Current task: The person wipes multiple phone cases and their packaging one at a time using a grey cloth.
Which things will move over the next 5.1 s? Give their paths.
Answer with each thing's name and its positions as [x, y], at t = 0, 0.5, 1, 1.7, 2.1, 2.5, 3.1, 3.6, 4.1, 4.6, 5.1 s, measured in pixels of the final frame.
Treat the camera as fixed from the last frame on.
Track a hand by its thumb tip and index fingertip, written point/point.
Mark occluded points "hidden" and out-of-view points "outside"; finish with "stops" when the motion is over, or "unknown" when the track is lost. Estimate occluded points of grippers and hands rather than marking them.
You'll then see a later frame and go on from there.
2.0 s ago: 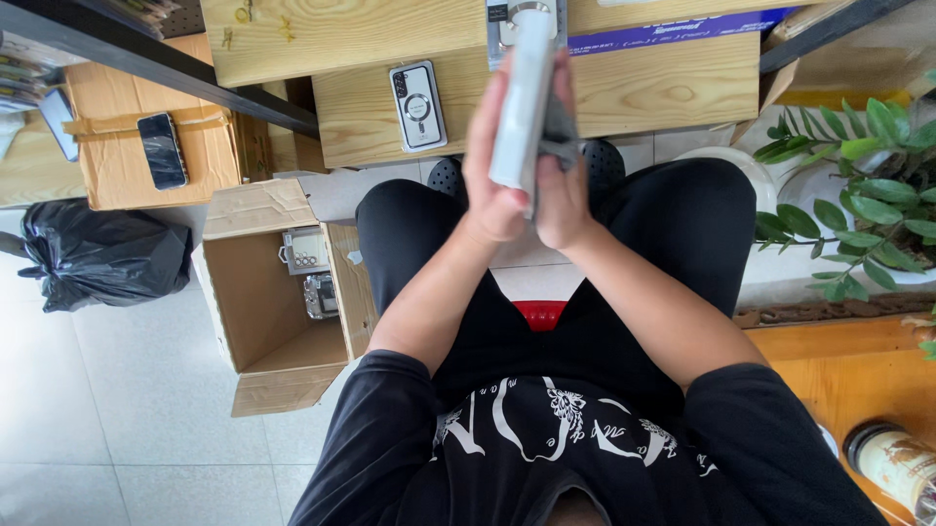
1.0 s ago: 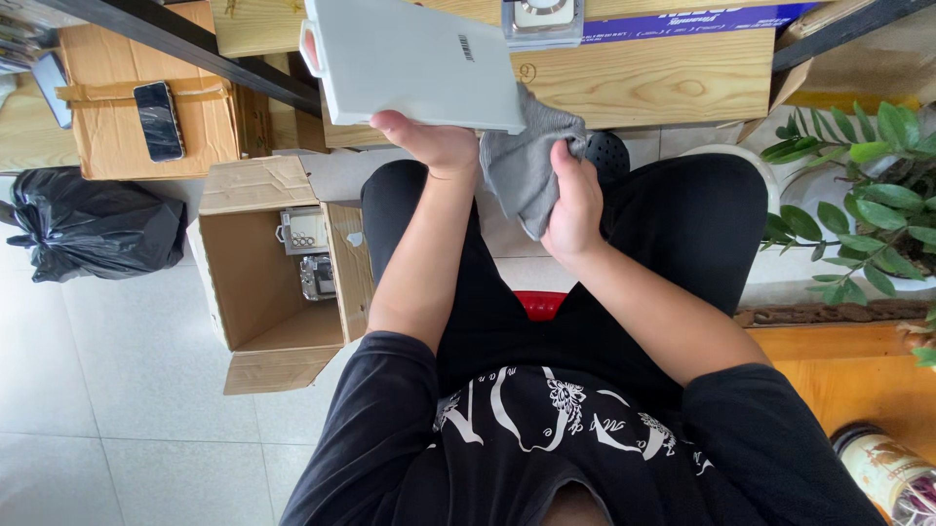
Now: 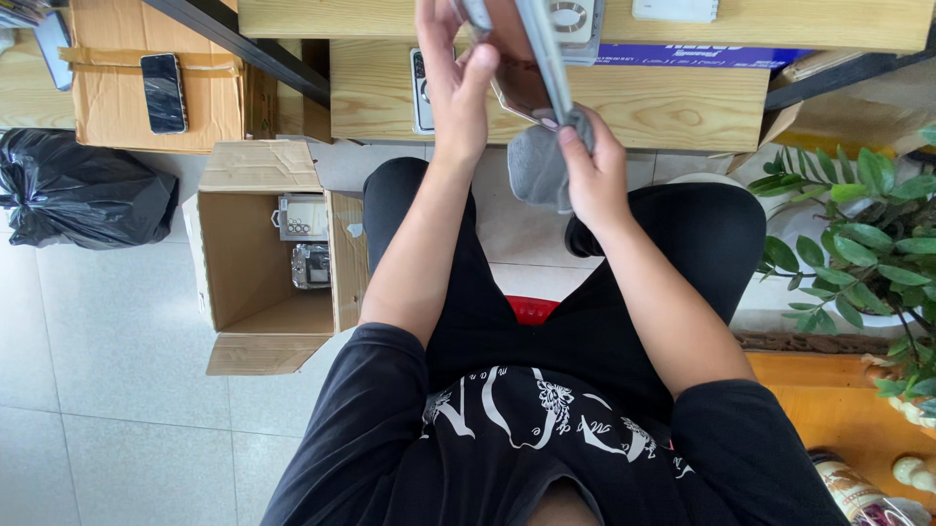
brown phone case in white box: [526, 51] [578, 42] [565, 49] [567, 47] [564, 46] [543, 32] [564, 8] [571, 3] outside stops
grey cloth: [541, 164] [574, 163] [572, 168] [609, 150] [597, 156] [581, 153] [564, 136] [561, 131] [560, 128] [561, 129] [592, 124]
left hand: [488, 52]/outside [522, 56]/outside [513, 46]/outside [506, 42]/[524, 1] [503, 37]/[525, 8] [498, 32]/[493, 12] [538, 1]/outside [547, 77]/outside [542, 62]/outside [545, 66]/outside [588, 94]/[584, 83]
right hand: [563, 129]/[558, 112] [619, 113]/[602, 114] [608, 114]/[591, 116] [660, 101]/[629, 86] [652, 94]/[621, 89] [592, 114]/[594, 96] [582, 91]/[598, 65] [575, 91]/[608, 49] [572, 94]/[601, 50] [570, 94]/[601, 48] [616, 88]/[623, 39]

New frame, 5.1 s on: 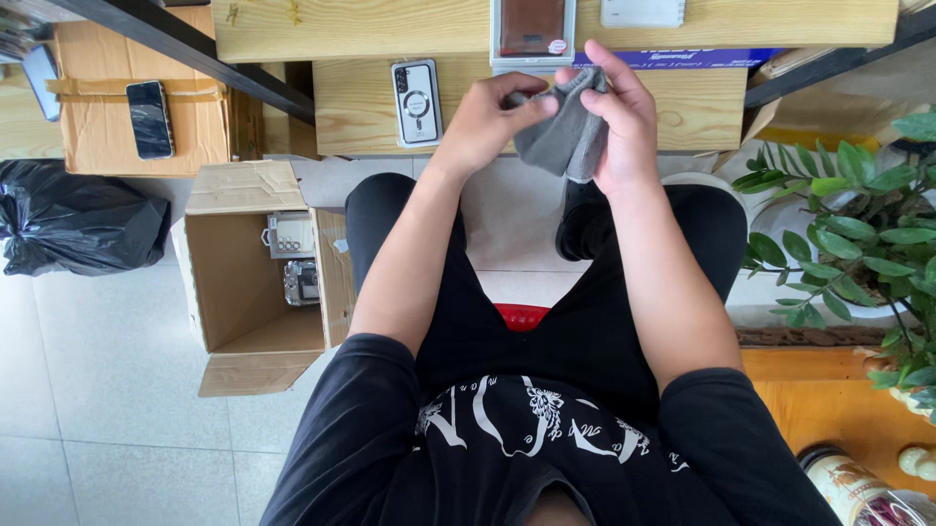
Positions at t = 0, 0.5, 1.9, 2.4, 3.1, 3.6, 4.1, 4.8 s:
grey cloth: [563, 131] [546, 119] [564, 138] [566, 142] [589, 148] [595, 117] [602, 93] [504, 181]
packaged clear phone case with magnetic ring: hidden hidden [409, 92] [389, 102] [534, 74] [485, 87] [539, 125] [488, 107]
left hand: [556, 103]/[554, 92] [535, 91]/[524, 89] [435, 128]/[390, 96] [411, 147]/[364, 125] [566, 134]/[515, 57] [493, 138]/[504, 58] [528, 143]/[561, 84] [464, 125]/[513, 92]
right hand: [584, 96]/[588, 48] [573, 102]/[579, 71] [577, 134]/[578, 120] [579, 132]/[576, 123] [582, 93]/[570, 98] [593, 111]/[582, 94] [593, 155]/[611, 75] [482, 230]/[478, 187]

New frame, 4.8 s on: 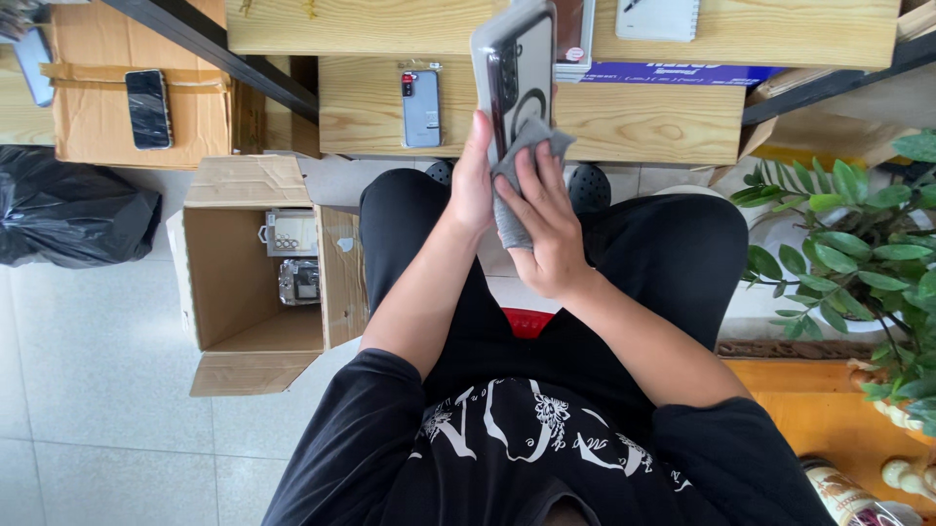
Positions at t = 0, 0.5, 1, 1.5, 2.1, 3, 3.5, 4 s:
grey cloth: [524, 175] [644, 117] [663, 104] [646, 109] [642, 108] [590, 118] [507, 170] [499, 185]
packaged clear phone case with magnetic ring: [519, 95] [560, 110] [589, 154] [579, 164] [579, 166] [552, 162] [504, 107] [469, 102]
left hand: [485, 117]/[534, 86] [530, 152]/[564, 79] [557, 181]/[603, 131] [562, 175]/[598, 133] [566, 173]/[603, 133] [540, 140]/[579, 107] [468, 100]/[513, 103] [418, 79]/[492, 80]
right hand: [498, 225]/[497, 181] [658, 169]/[642, 99] [658, 122]/[635, 103] [637, 117]/[622, 103] [637, 113]/[625, 103] [576, 142]/[572, 110] [499, 196]/[487, 173] [491, 213]/[476, 193]

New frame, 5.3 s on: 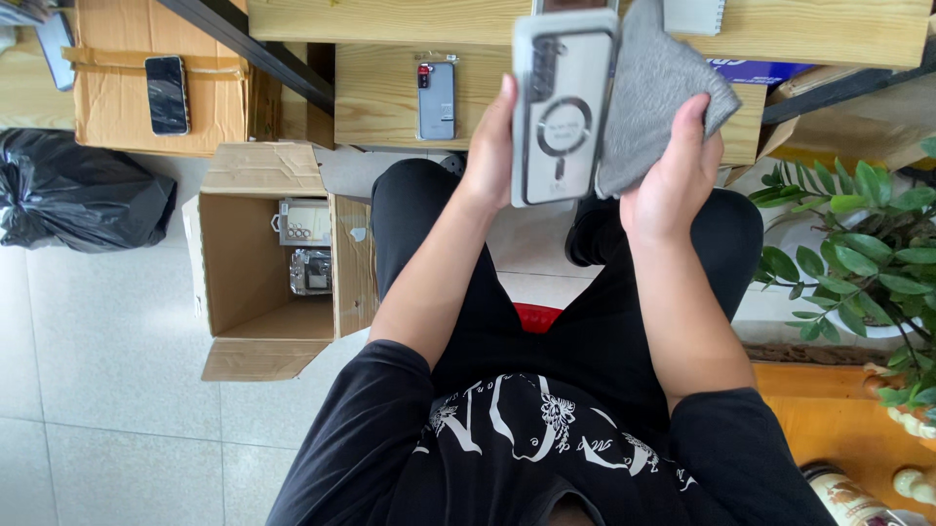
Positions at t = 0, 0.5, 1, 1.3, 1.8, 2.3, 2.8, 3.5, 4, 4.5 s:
grey cloth: [655, 102] [647, 88] [566, 158] [585, 138] [564, 145] [555, 167] [636, 73] [529, 171] [566, 115] [551, 137]
packaged clear phone case with magnetic ring: [562, 114] [575, 132] [495, 89] [525, 106] [501, 91] [471, 73] [561, 133] [518, 101] [541, 114] [537, 107]
left hand: [509, 78]/[566, 80] [530, 95]/[574, 94] [432, 63]/[471, 45] [469, 67]/[528, 57] [443, 63]/[494, 47] [397, 61]/[495, 13] [530, 97]/[604, 104] [465, 82]/[552, 62] [508, 104]/[576, 85] [513, 112]/[567, 79]
right hand: [703, 108]/[690, 79] [655, 105]/[662, 33] [570, 178]/[562, 136] [591, 161]/[586, 112] [561, 168]/[557, 123] [552, 185]/[546, 147] [594, 153]/[608, 81] [500, 225]/[489, 183] [525, 188]/[544, 112] [513, 209]/[537, 135]

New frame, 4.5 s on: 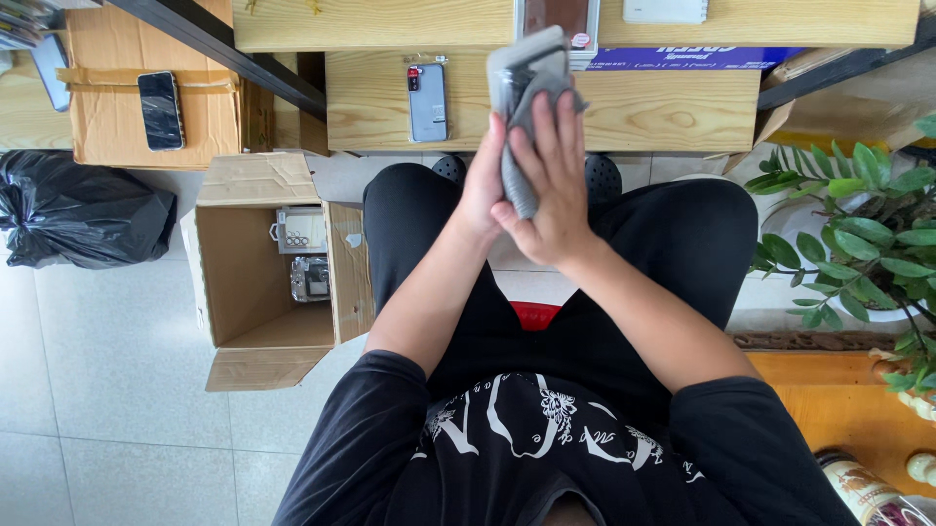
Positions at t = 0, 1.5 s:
grey cloth: [532, 134] [522, 166]
packaged clear phone case with magnetic ring: [519, 105] [491, 99]
left hand: [494, 111]/[548, 75] [502, 124]/[475, 34]
right hand: [499, 209]/[518, 133] [518, 177]/[515, 119]

